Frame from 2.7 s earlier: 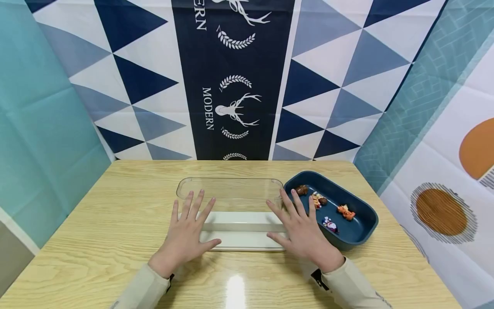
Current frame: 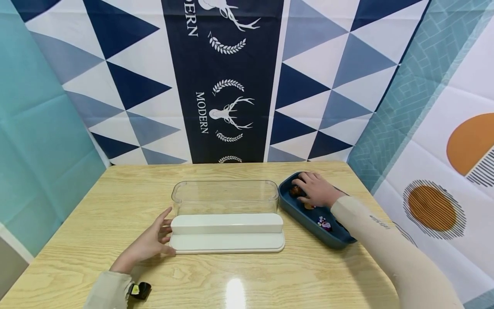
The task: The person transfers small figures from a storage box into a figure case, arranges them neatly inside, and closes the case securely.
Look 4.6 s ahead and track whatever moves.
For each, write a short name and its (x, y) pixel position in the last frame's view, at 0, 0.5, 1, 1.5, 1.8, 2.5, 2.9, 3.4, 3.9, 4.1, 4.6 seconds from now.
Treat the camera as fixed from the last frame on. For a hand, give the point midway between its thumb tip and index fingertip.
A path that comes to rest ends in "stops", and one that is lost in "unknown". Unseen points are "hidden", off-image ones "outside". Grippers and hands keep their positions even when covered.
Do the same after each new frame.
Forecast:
brown owl figure: (295, 191) (295, 191) (296, 191) (297, 190) (298, 189) (300, 174) (297, 174) (294, 176) (284, 184) (277, 189) (263, 195)
right hand: (303, 190) (299, 193) (299, 194) (301, 194) (302, 188) (306, 174) (305, 170) (306, 170) (294, 175) (286, 180) (274, 185)

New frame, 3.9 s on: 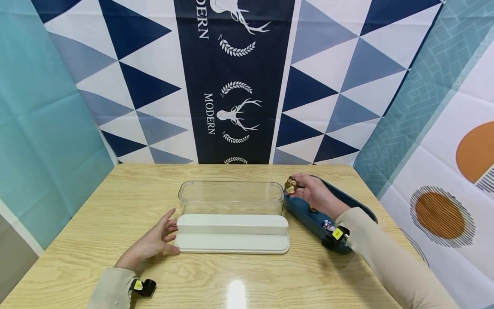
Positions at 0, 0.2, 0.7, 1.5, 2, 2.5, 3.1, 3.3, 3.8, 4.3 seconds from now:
brown owl figure: (291, 185) (284, 191) (270, 197) (253, 208) (244, 214) (234, 223) (224, 226) (219, 226) (209, 231) (203, 232)
right hand: (301, 177) (293, 182) (281, 187) (261, 202) (252, 210) (244, 218) (233, 221) (229, 222) (218, 227) (211, 229)

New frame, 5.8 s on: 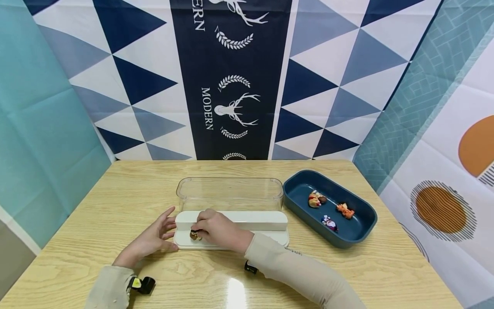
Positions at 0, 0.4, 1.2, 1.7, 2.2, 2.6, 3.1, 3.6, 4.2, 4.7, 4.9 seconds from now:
right hand: (201, 232) (202, 233) (228, 238) (247, 230) (270, 219) (287, 211) (308, 206) (325, 211) (336, 219) stops

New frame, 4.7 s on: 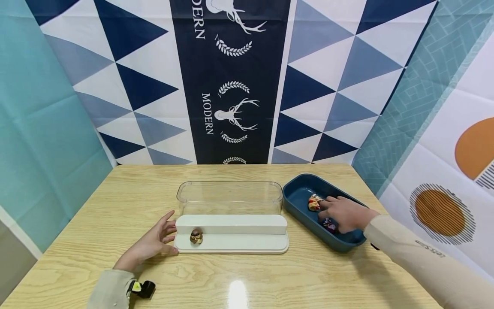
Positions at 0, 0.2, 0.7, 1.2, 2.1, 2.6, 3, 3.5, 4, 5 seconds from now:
purple, white and pink figure: (330, 225) (329, 222) (319, 204) (313, 193) (306, 187) (297, 195) (292, 199) (285, 203) (275, 209) (257, 220)
right hand: (336, 223) (336, 220) (325, 204) (318, 194) (314, 189) (307, 189) (302, 193) (296, 199) (287, 206) (267, 217)

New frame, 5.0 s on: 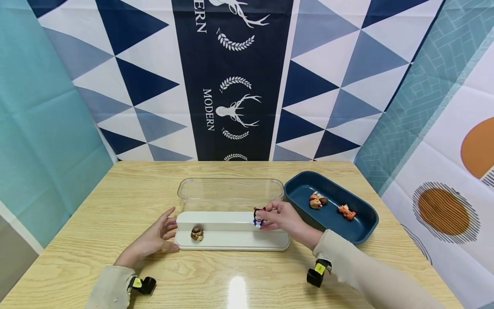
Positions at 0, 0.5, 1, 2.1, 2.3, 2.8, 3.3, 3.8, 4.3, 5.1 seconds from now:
purple, white and pink figure: (259, 218) (250, 223) (238, 229) (218, 235) (215, 236) stops
right hand: (269, 215) (260, 219) (247, 225) (225, 233) (222, 233) (219, 236) (219, 235) (221, 233) (232, 234) (259, 238)

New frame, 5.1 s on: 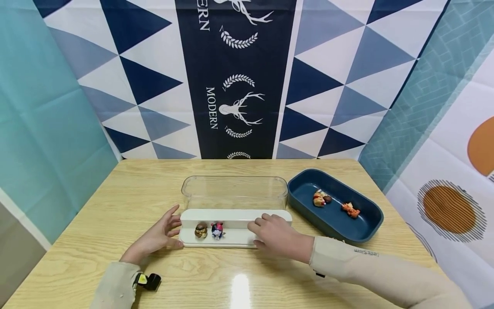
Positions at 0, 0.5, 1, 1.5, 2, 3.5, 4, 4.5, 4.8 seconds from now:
yellow bear figure with red shirt: (319, 199) (319, 199) (319, 199) (319, 199) (319, 199) (318, 196) (318, 184) (322, 177) (320, 180)
right hand: (263, 236) (280, 228) (293, 205) (314, 191) (318, 194) (325, 199) (324, 187) (319, 182) (322, 172)

